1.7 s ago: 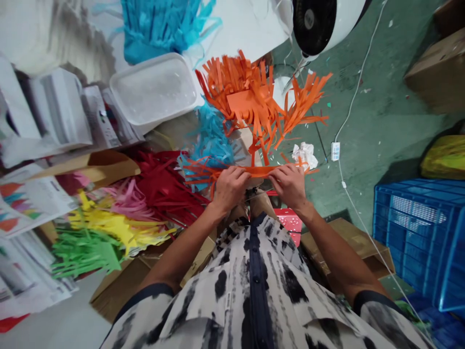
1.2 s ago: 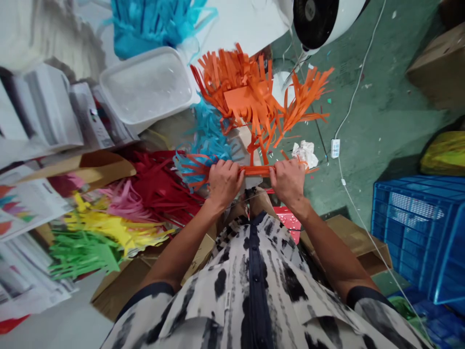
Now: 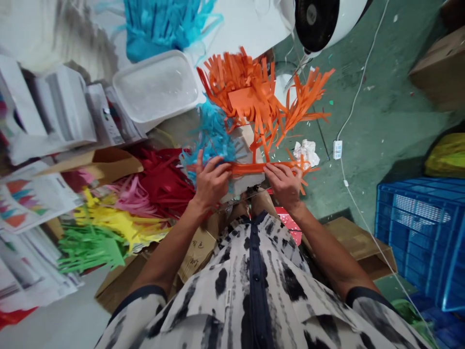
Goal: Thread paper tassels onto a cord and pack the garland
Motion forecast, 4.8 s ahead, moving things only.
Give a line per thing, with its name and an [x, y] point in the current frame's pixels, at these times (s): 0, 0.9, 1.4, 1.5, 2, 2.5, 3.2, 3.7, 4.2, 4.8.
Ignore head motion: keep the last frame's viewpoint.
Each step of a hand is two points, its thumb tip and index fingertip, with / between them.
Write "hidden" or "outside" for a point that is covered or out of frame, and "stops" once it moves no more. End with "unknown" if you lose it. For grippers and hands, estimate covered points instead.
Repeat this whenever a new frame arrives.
orange paper tassel: [248, 169] [261, 167] [260, 165] [261, 165] [257, 166] [263, 165] [261, 164] [261, 162] [258, 162] [258, 162]
left hand: [230, 175]/[238, 177] [256, 172]/[256, 171] [250, 165]/[246, 166] [252, 165]/[251, 163] [242, 172]/[250, 169] [257, 167]/[257, 167] [254, 163]/[248, 164] [253, 166]/[259, 165] [245, 170]/[257, 162] [251, 160]/[251, 166]
right hand: [271, 177]/[263, 168] [268, 171]/[266, 169] [271, 164]/[274, 165] [272, 164]/[272, 163] [279, 173]/[271, 165] [273, 169]/[268, 165] [271, 160]/[273, 166] [270, 168]/[263, 164] [270, 171]/[262, 165] [267, 164]/[261, 164]

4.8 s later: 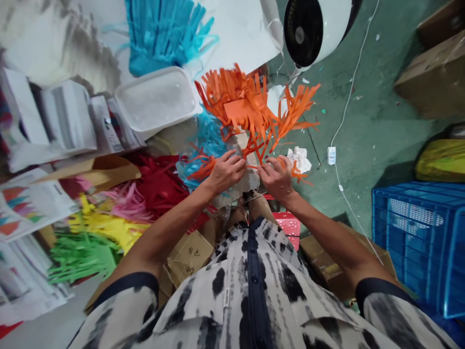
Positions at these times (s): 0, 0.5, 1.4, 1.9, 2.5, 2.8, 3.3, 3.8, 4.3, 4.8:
orange paper tassel: [252, 168] [262, 170] [249, 189] [210, 190] [197, 184] [183, 187] [174, 178] stops
left hand: [246, 166]/[246, 172] [265, 174]/[259, 184] [252, 182]/[248, 180] [198, 165]/[195, 169] [194, 170]/[192, 166] [176, 172]/[179, 171] [162, 159]/[169, 162] stops
right hand: [261, 170]/[256, 170] [271, 171]/[262, 166] [248, 170]/[247, 172] [252, 183]/[244, 176] [183, 143]/[189, 150] [182, 102]/[186, 109] [182, 101]/[190, 112] [175, 102]/[180, 110] [165, 98]/[169, 103] [171, 109]/[170, 108]

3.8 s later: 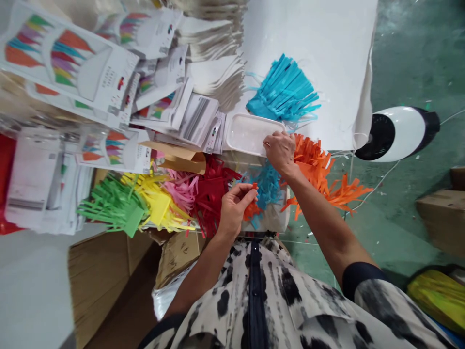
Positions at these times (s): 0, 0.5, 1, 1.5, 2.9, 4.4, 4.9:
orange paper tassel: [251, 205] [250, 203] [248, 203] [249, 202] [278, 212] [343, 193] [343, 193]
left hand: [258, 191]/[255, 190] [259, 190]/[254, 189] [255, 189]/[252, 189] [255, 186]/[252, 185] [295, 217]/[289, 210] [315, 168]/[320, 166] [251, 199]/[249, 195]
right hand: [265, 142]/[264, 147] [265, 141]/[264, 143] [259, 144]/[257, 141] [267, 142]/[264, 140] [294, 216]/[292, 212] [313, 214]/[308, 202] [270, 213]/[265, 210]

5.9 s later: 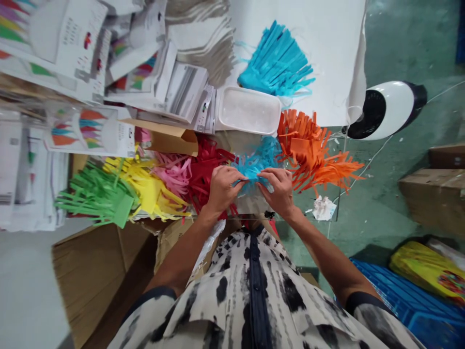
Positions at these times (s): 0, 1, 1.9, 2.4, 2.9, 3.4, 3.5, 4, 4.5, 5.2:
stack of blue fringed paper sheets: [254, 166] [255, 164] [253, 167] [257, 168] [259, 167] [265, 160] [266, 159] [266, 158] [266, 158] [267, 149]
left hand: [248, 180]/[248, 180] [248, 177]/[246, 178] [245, 180]/[242, 182] [247, 179]/[247, 179] [251, 181]/[252, 180] [251, 182]/[251, 180] [250, 183]/[249, 181] [254, 175]/[251, 172] [264, 179]/[260, 179] [242, 164]/[243, 163]
right hand: [258, 181]/[257, 177] [257, 178]/[251, 175] [255, 180]/[248, 174] [263, 175]/[261, 176] [260, 178]/[258, 181] [275, 174]/[273, 178] [278, 173]/[276, 176] [277, 175]/[274, 174] [269, 180]/[266, 180] [286, 168]/[286, 170]

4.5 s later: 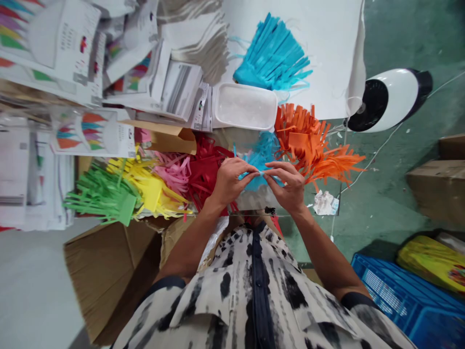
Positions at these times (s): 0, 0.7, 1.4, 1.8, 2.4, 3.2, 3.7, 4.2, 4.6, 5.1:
single blue fringed paper sheet: [260, 174] [258, 169] [421, 160] [295, 177] [285, 210] [288, 190] [270, 185] [266, 188] [266, 186] [263, 184]
stack of blue fringed paper sheets: [262, 153] [263, 144] [243, 152] [246, 145] stops
left hand: [261, 174]/[257, 175] [238, 160]/[239, 160] [218, 143]/[215, 142] [291, 190]/[290, 175] [286, 203]/[276, 203] [274, 204]/[269, 196] [269, 192]/[261, 194] [251, 187]/[251, 173] [257, 198]/[262, 194] [255, 180]/[252, 182]
right hand: [266, 175]/[262, 175] [283, 162]/[282, 165] [364, 165]/[356, 163] [303, 181]/[301, 178] [294, 207]/[283, 198] [295, 183]/[300, 179] [276, 197]/[274, 186] [276, 201]/[272, 200] [273, 199]/[269, 197] [273, 183]/[275, 189]

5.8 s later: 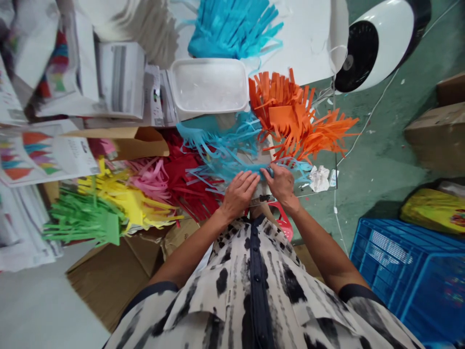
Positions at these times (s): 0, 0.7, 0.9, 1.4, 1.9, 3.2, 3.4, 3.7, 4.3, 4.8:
left hand: [254, 189]/[262, 179] [254, 191]/[262, 181] [236, 187]/[242, 182] [256, 181]/[261, 176] [242, 172]/[239, 174] [250, 181]/[256, 176] [254, 175]/[258, 174] [254, 175]/[255, 173] [246, 170]/[242, 171] [245, 170]/[242, 170]
right hand: [263, 167]/[267, 174] [267, 187]/[259, 179] [266, 183]/[260, 179] [264, 179]/[262, 178] [267, 171]/[269, 173] [275, 179]/[267, 173] [271, 176]/[264, 171] [263, 172]/[260, 170] [266, 167]/[269, 168] [267, 169]/[261, 164]

